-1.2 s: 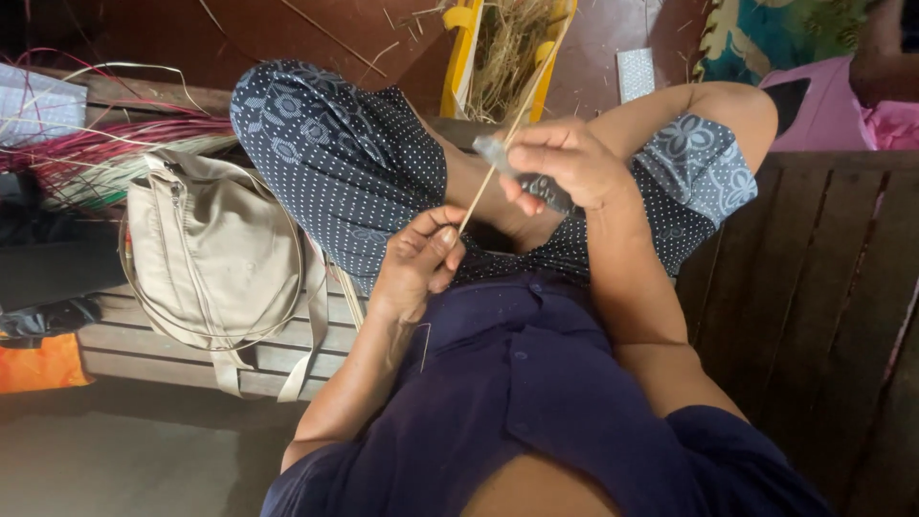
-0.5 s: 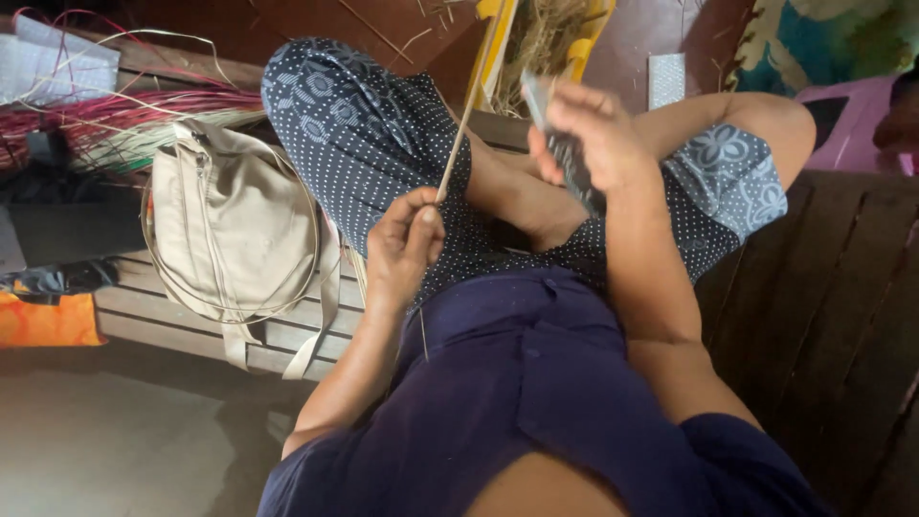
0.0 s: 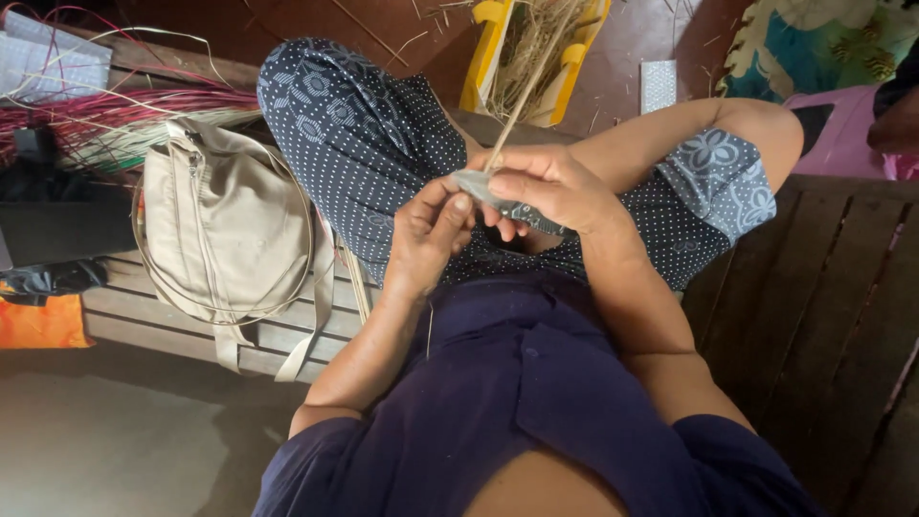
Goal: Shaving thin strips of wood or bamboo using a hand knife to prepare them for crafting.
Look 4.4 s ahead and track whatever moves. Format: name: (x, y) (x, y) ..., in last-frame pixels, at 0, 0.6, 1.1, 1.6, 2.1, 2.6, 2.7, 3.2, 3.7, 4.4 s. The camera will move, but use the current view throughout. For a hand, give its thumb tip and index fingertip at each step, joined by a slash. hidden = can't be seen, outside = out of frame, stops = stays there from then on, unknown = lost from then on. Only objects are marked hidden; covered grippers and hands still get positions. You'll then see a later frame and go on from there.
knife with dark handle: (505, 203) (545, 178) (581, 143) (504, 202) (520, 194) (508, 209) (511, 203) (520, 173) (595, 84) (517, 185)
thin bamboo strip: (503, 139) (516, 159) (466, 129) (497, 126) (505, 138) (514, 136) (513, 133) (492, 141) (472, 140) (503, 121)
left hand: (462, 197)/(476, 187) (460, 231)/(468, 217) (437, 212)/(447, 202) (458, 191)/(469, 192) (467, 202)/(480, 186) (468, 200)/(475, 192) (469, 199)/(475, 189) (452, 211)/(459, 198) (437, 220)/(442, 211) (464, 182)/(467, 170)
right hand: (493, 187)/(459, 169) (539, 159)/(507, 141) (576, 106)/(558, 73) (488, 183)/(458, 157) (513, 179)/(479, 151) (502, 191)/(470, 164) (503, 184)/(473, 163) (505, 148)/(484, 136) (581, 29)/(571, 30) (496, 160)/(470, 161)

